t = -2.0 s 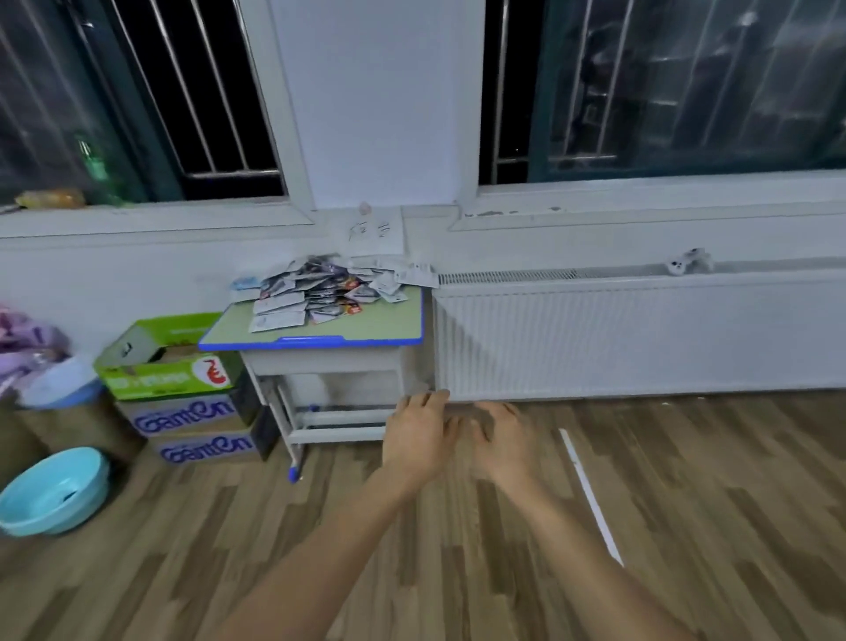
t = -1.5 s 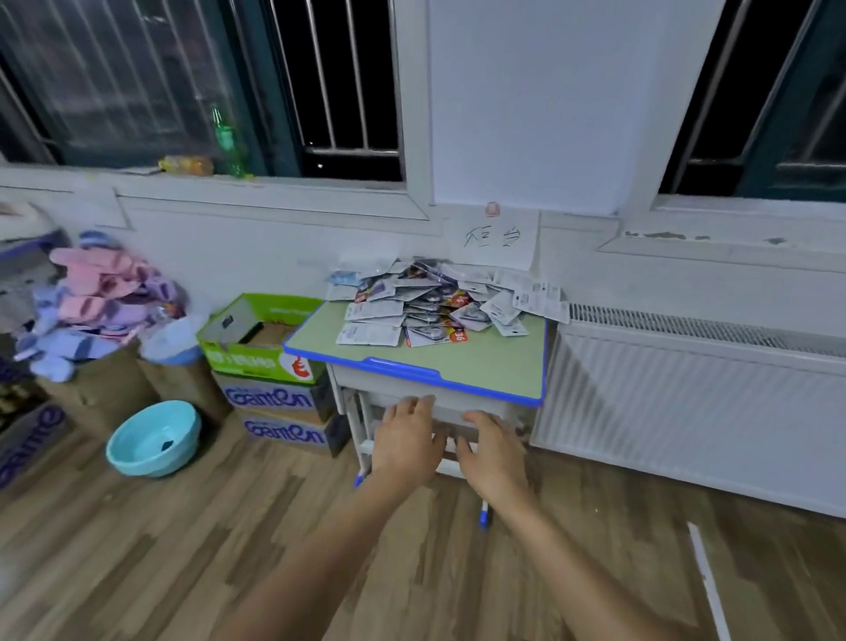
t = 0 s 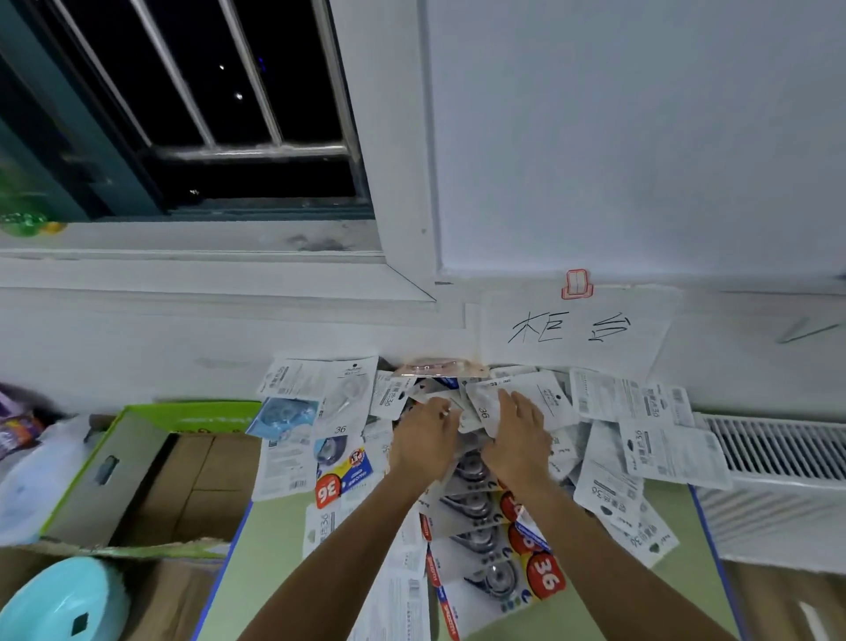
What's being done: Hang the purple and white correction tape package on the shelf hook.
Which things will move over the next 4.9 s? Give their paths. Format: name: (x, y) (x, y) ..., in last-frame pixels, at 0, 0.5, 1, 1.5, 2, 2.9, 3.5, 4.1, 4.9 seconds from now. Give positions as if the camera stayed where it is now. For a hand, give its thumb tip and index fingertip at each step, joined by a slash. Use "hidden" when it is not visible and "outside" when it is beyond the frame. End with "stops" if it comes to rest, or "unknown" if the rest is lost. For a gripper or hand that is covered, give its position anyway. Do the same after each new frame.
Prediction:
purple correction tape package: hidden (431, 459) (419, 466) outside hidden hidden hidden hidden hidden
white correction tape package: (522, 400) (499, 422) (506, 458) outside hidden hidden hidden hidden hidden
left hand: (457, 410)/(446, 406) (433, 419)/(444, 403) (453, 420)/(460, 417) (693, 570)/(666, 603) unknown
right hand: (485, 437)/(505, 385) (488, 435)/(478, 421) (540, 492)/(528, 475) outside unknown

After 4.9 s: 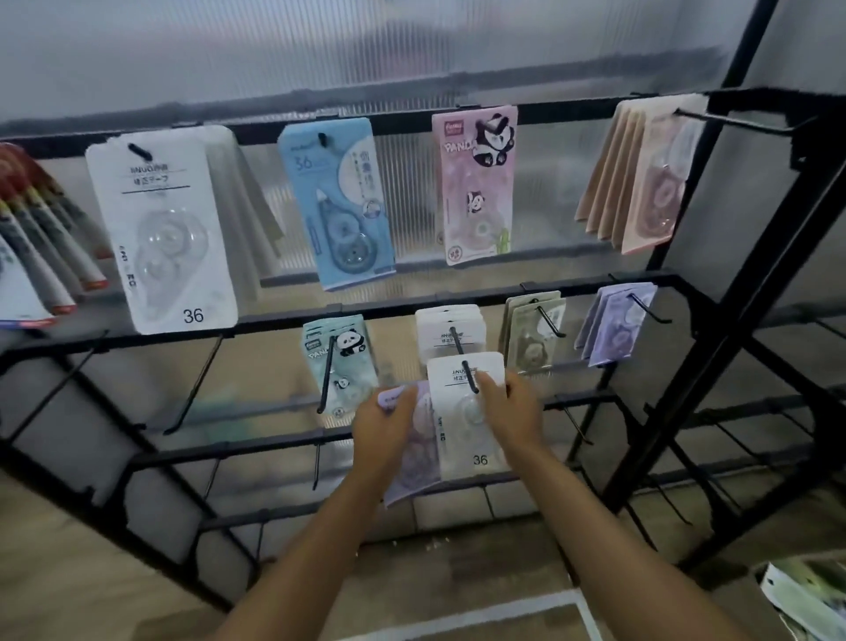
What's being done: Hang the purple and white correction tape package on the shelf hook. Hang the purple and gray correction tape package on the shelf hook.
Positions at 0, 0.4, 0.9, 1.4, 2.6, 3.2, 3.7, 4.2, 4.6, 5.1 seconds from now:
purple correction tape package: (414, 445) (410, 391) (450, 329) (617, 311) (682, 330) (661, 310) (638, 332) hidden hidden hidden
white correction tape package: (468, 415) (456, 370) (458, 363) (458, 363) (458, 363) (458, 363) (458, 363) hidden hidden hidden
left hand: (409, 387)/(421, 396) (397, 345)/(403, 365) (426, 280)/(426, 303) (571, 262)/(574, 277) (628, 337)/(619, 305) (616, 352)/(603, 321) (437, 476)/(431, 443) outside unknown
right hand: (479, 373)/(477, 386) (466, 336)/(470, 354) (485, 305)/(482, 302) (594, 265)/(592, 266) (657, 303)/(654, 307) (627, 332)/(632, 333) (449, 452)/(439, 453) outside unknown

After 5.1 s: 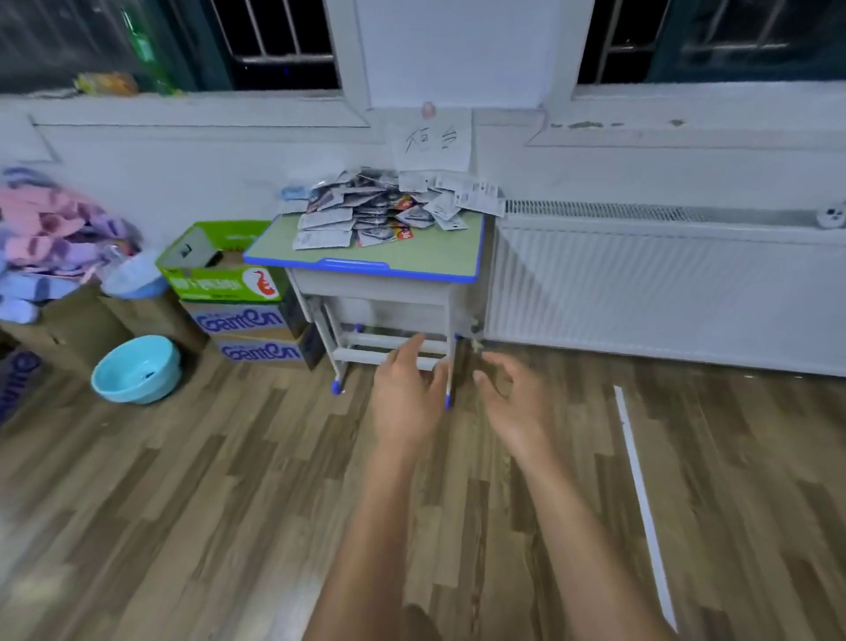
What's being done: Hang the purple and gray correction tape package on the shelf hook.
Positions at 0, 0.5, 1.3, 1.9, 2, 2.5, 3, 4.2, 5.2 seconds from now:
purple correction tape package: hidden hidden (351, 171) (354, 186) (354, 181) (347, 150) (401, 173) (664, 505) hidden
gray correction tape package: hidden hidden hidden (353, 212) (353, 208) (368, 164) (417, 184) (640, 577) hidden
left hand: (441, 359)/(419, 336) (387, 225)/(370, 217) (337, 194)/(323, 190) (330, 193)/(336, 187) (330, 185)/(337, 183) (342, 132)/(342, 131) (413, 144)/(402, 149) (741, 509)/(742, 519) unknown
right hand: (476, 371)/(480, 352) (407, 236)/(412, 229) (360, 197)/(361, 193) (360, 206)/(351, 199) (357, 202)/(350, 195) (382, 146)/(375, 147) (443, 163)/(435, 166) outside unknown

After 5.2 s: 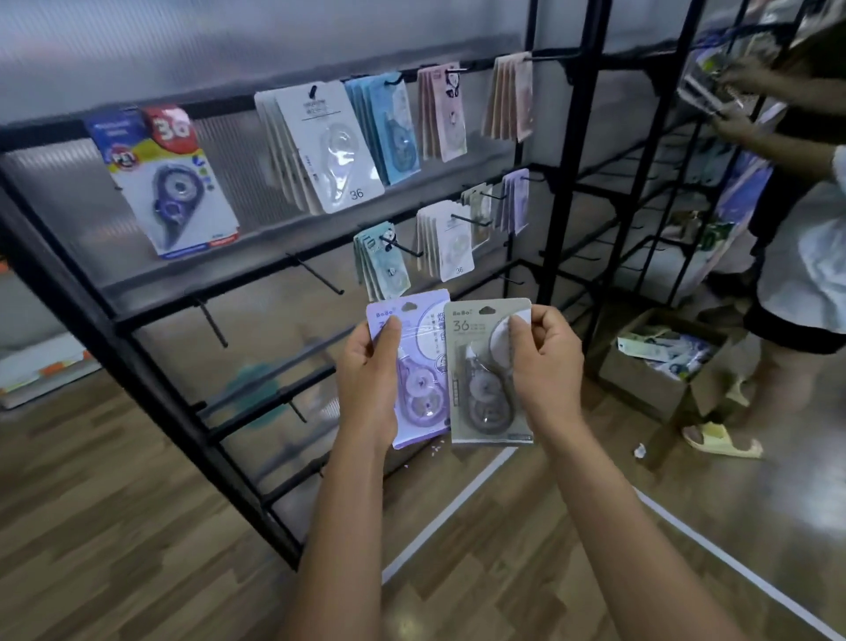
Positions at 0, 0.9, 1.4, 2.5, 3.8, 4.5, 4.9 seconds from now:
purple correction tape package: (415, 369) (481, 224) (507, 206) (508, 192) (560, 196) (528, 193) (533, 189)
gray correction tape package: (489, 371) (520, 242) (519, 233) (486, 217) (480, 220) stops
left hand: (394, 319)/(405, 316) (464, 200)/(472, 199) (482, 185)/(493, 196) (484, 181)/(495, 186) (544, 188)/(542, 190) (522, 194)/(509, 191) (512, 225)/(504, 224)
right hand: (515, 312)/(509, 316) (522, 197)/(519, 203) (516, 194)/(517, 201) (488, 186)/(491, 192) (549, 177)/(551, 182) (529, 185)/(534, 187) (511, 223)/(510, 226)

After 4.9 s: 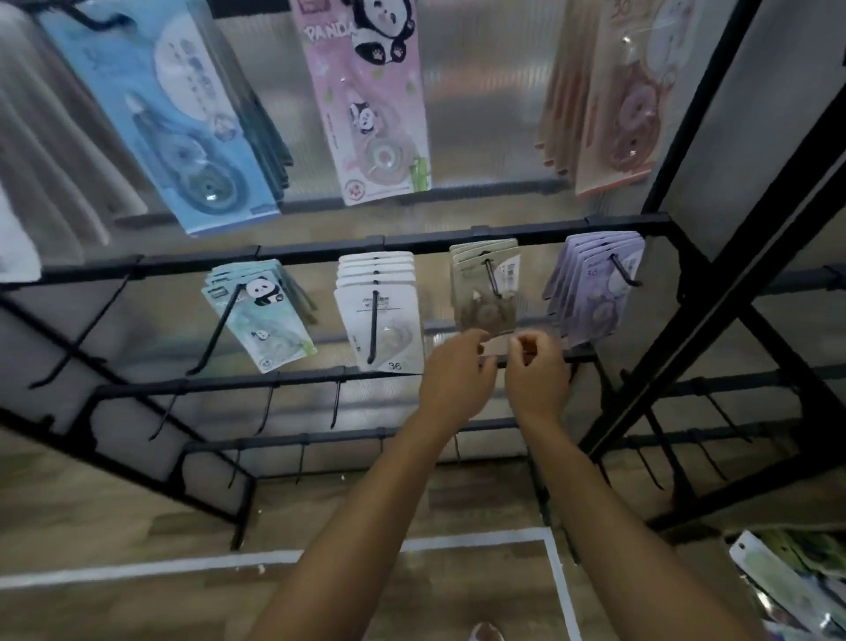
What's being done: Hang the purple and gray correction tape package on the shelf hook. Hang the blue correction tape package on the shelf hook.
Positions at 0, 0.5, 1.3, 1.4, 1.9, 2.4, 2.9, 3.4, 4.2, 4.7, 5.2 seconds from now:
left hand: (492, 352)/(491, 335) (155, 553)/(166, 522) outside outside unknown
right hand: (515, 337)/(512, 341) (183, 520)/(188, 512) outside outside unknown

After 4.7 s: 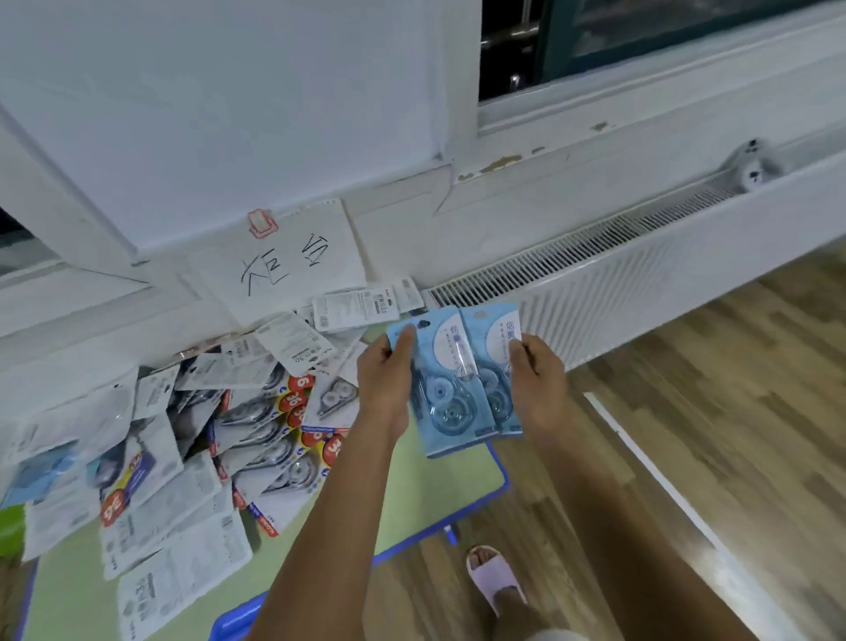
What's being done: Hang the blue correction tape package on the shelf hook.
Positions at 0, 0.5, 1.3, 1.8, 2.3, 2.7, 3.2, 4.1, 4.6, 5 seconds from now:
blue correction tape package: (442, 381) (733, 511) hidden hidden hidden hidden hidden hidden hidden hidden
blue correction tape package: (496, 367) (827, 557) hidden hidden hidden hidden hidden hidden hidden hidden
left hand: (411, 330)/(421, 344) (721, 429)/(732, 444) unknown
right hand: (515, 344)/(506, 362) outside unknown

